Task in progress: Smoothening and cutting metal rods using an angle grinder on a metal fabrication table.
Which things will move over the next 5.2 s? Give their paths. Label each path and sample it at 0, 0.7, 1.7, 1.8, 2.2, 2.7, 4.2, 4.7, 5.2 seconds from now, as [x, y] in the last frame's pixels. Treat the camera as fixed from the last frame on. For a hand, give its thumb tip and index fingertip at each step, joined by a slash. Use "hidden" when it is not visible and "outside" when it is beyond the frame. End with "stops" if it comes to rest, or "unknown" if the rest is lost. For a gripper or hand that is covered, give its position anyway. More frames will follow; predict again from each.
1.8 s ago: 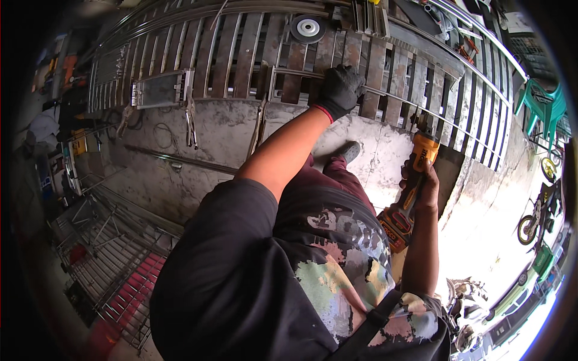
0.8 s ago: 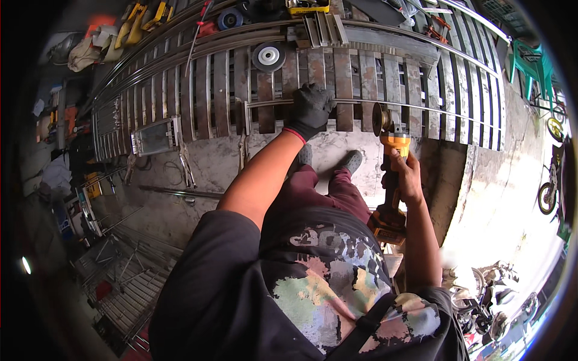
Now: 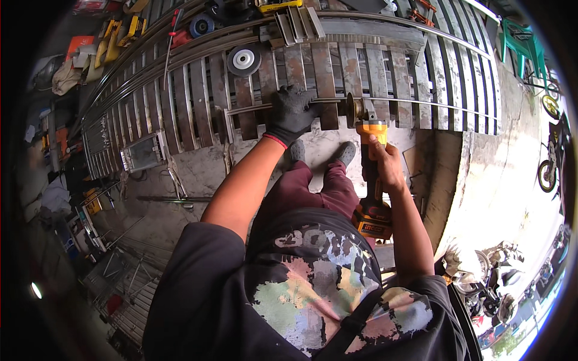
right hand: [371, 135]/[371, 153] [365, 136]/[366, 154] [361, 136]/[363, 152] [361, 136]/[362, 152] [361, 135]/[359, 151] [361, 133]/[358, 151] [362, 133]/[361, 151] [370, 139]/[370, 154] [367, 136]/[366, 153]

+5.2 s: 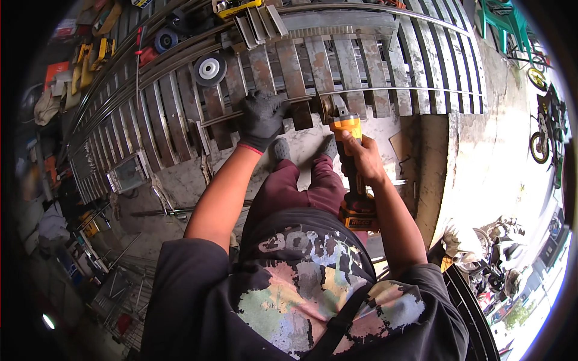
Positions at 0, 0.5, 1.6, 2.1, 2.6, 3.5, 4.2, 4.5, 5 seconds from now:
long thin metal rod: [361, 89] [358, 90] [359, 91] [360, 91] [359, 92] [360, 91] [359, 91] [359, 93] [416, 78]

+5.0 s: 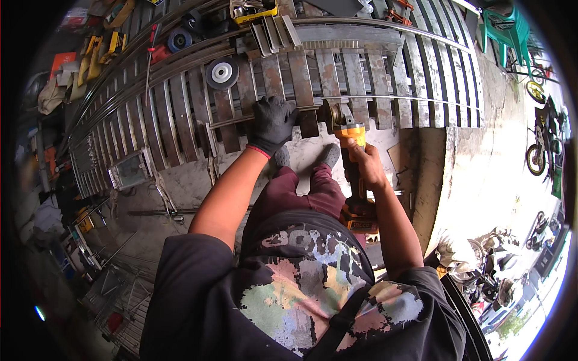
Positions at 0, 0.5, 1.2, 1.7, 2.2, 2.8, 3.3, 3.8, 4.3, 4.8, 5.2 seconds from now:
yellow and black cordless angle grinder: [354, 158] [402, 159] [416, 176] [435, 194] [431, 198] [431, 201] [463, 213] [472, 223] [462, 239] [455, 233] [472, 217]
short thin metal rod piece: [262, 113] [281, 102] [303, 69] [353, 125] [351, 156] [351, 150] [343, 106] [444, 160] [404, 167] [394, 184] [371, 134]
left hand: [296, 112]/[291, 109] [285, 98]/[281, 97] [300, 73]/[313, 79] [356, 131]/[358, 140] [372, 158]/[367, 153] [364, 155]/[362, 146] [340, 124]/[358, 96] [411, 188]/[434, 168] [400, 175]/[347, 173] [400, 193]/[333, 187] [362, 150]/[318, 143]
right hand: [350, 140]/[350, 154] [388, 172]/[400, 167] [396, 189]/[416, 176] [412, 209]/[437, 192] [408, 215]/[435, 197] [406, 219]/[437, 200] [447, 216]/[464, 209] [458, 224]/[473, 215] [448, 243]/[463, 217] [438, 248]/[449, 212] [453, 232]/[461, 198]

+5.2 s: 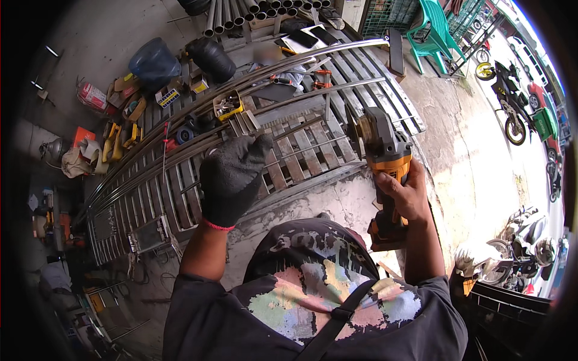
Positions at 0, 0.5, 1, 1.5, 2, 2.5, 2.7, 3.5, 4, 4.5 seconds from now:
yellow and black cordless angle grinder: [388, 164] [372, 149] [364, 146] [360, 139] [362, 139] [372, 161] [363, 167] [347, 188] [335, 209] [348, 225]
short thin metal rod piece: [274, 138] [275, 150] [266, 157] [259, 159] [265, 161] [253, 173] [250, 186] [179, 238] [154, 235] [157, 231]
left hand: [266, 142]/[256, 154] [269, 150]/[278, 164] [270, 158]/[270, 163] [267, 161]/[266, 162] [268, 160]/[265, 162] [253, 169]/[255, 171] [255, 189]/[258, 187] [186, 244]/[180, 231] [161, 233]/[158, 225] [165, 230]/[162, 223]
right hand: [373, 178]/[376, 160] [356, 172]/[375, 148] [352, 166]/[369, 142] [350, 163]/[366, 137] [355, 163]/[368, 138] [377, 151]/[361, 156] [373, 151]/[355, 166] [349, 194]/[338, 195] [333, 228]/[336, 227] [346, 241]/[348, 250]

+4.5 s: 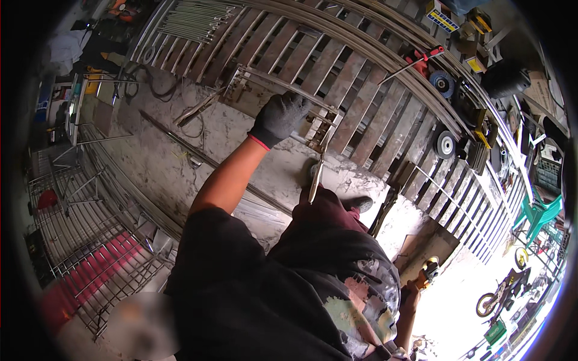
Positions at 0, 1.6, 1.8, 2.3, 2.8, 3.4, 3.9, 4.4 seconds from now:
yellow and black cordless angle grinder: [424, 275] [397, 256] [397, 253] [392, 253] [392, 256] [390, 260] [395, 258] [415, 273]
short thin metal rod piece: [289, 102] [317, 114] stops
left hand: [295, 109]/[301, 98] [329, 81]/[323, 44] [329, 95]/[321, 59] [308, 98]/[301, 70] [315, 95]/[312, 69] [304, 88]/[299, 61] [396, 162]/[413, 145] [430, 192]/[440, 173]
right hand: [412, 281]/[407, 287] [382, 264]/[383, 263] [381, 258]/[383, 256] [380, 264]/[381, 265] [379, 266]/[380, 267] [375, 266]/[378, 269] [383, 265]/[387, 266] [404, 279]/[406, 279]

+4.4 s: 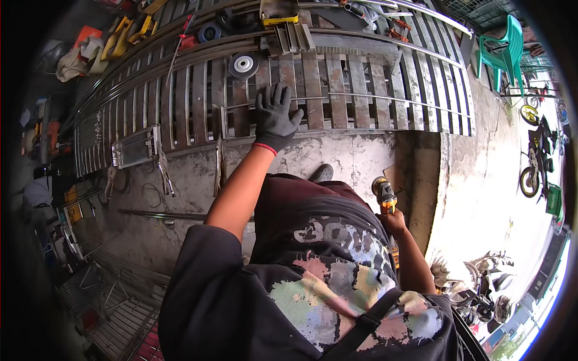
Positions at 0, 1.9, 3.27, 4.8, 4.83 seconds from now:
yellow and black cordless angle grinder: [387, 202] [445, 230] [419, 256] [443, 217] [445, 212]
long thin metal rod: [406, 101] [420, 116] [446, 160] [353, 98] [354, 98]
left hand: [299, 111]/[289, 87] [373, 125]/[390, 128] [451, 199]/[459, 205] [259, 101]/[258, 90] [266, 104]/[266, 89]
right hand: [376, 216]/[382, 214] [444, 245]/[439, 222] [394, 257]/[425, 265] [432, 227]/[436, 217] [433, 223]/[436, 213]

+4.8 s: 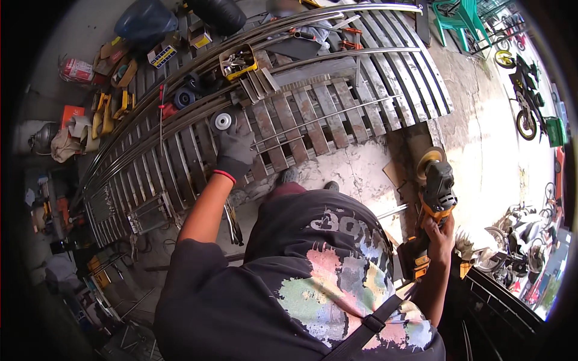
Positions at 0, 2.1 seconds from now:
yellow and black cordless angle grinder: [436, 200] [411, 161]
long thin metal rod: [327, 116] [309, 130]
left hand: [250, 151]/[245, 136] [282, 139]/[281, 131]
right hand: [426, 215]/[429, 203] [403, 177]/[403, 166]

